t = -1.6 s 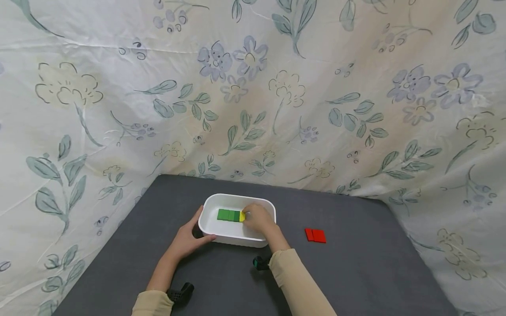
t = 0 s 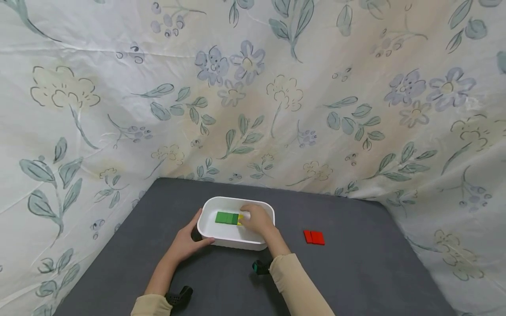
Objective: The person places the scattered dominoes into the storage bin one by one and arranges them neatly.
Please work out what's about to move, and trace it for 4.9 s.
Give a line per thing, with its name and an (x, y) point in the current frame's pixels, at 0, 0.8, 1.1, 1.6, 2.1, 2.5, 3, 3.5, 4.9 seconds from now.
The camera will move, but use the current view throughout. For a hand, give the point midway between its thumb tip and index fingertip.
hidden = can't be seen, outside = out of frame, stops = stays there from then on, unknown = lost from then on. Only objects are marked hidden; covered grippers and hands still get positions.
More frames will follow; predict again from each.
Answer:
right hand: (241, 216) (262, 217) (275, 223) (299, 233) (317, 234) (326, 236) stops

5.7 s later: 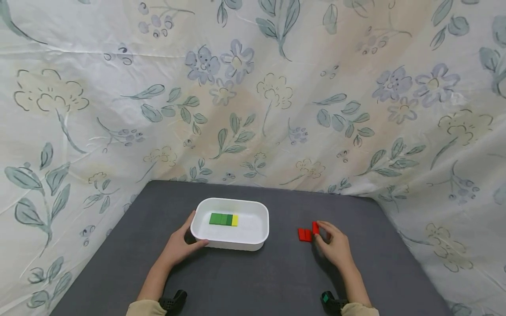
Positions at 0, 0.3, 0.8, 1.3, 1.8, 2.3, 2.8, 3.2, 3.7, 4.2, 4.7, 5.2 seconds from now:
red domino: (315, 227) (317, 226) (311, 219) (299, 217) (285, 214) (274, 212) (262, 212) (253, 213) (250, 211) (245, 214) (243, 216) (242, 220)
right hand: (319, 230) (320, 227) (314, 220) (301, 218) (287, 216) (275, 214) (264, 213) (256, 215) (251, 213) (246, 215) (245, 218) (245, 221)

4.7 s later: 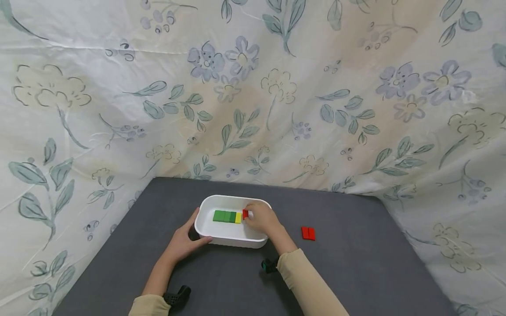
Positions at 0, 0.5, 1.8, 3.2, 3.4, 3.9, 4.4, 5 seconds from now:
right hand: (247, 216) (247, 219) (246, 207) (290, 213) (299, 214) (317, 220) (317, 225) (315, 227)

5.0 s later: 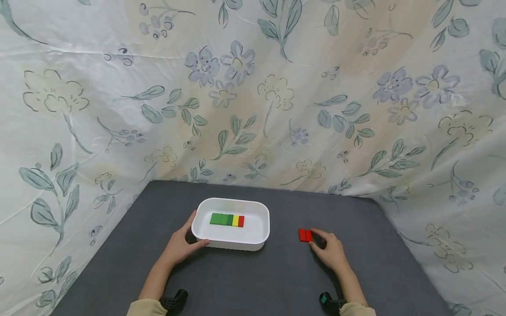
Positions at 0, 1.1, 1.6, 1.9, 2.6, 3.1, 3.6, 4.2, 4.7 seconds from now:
red domino: (308, 236) (313, 231) (314, 220) (314, 213) (293, 203) (276, 202) (264, 203) (251, 209) (245, 214)
right hand: (313, 238) (314, 234) (317, 222) (317, 215) (295, 205) (279, 203) (266, 204) (252, 212) (246, 217)

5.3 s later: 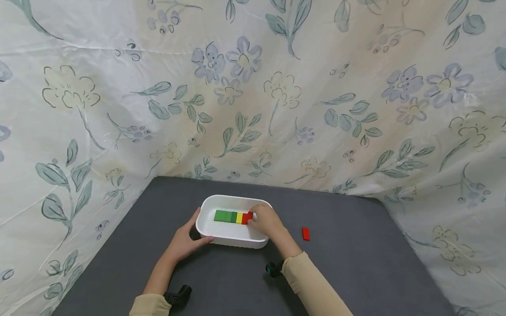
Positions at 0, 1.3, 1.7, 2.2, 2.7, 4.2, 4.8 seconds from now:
right hand: (251, 219) (252, 223) (251, 223) (254, 210) (272, 213) (312, 226) (314, 233)

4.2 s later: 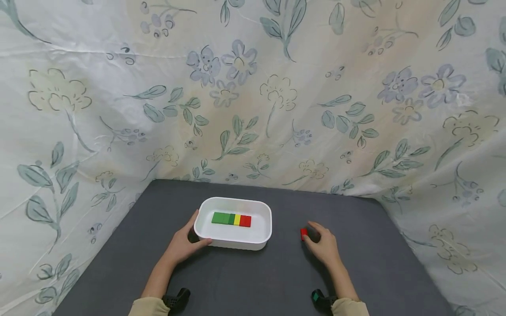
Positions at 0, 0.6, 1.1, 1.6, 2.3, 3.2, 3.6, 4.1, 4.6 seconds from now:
red domino: (304, 233) (304, 233) (305, 235) (305, 236) (305, 235) (307, 220) (301, 215) (288, 213) (273, 215)
right hand: (309, 230) (311, 237) (310, 236) (308, 236) (308, 236) (310, 222) (304, 217) (292, 215) (276, 216)

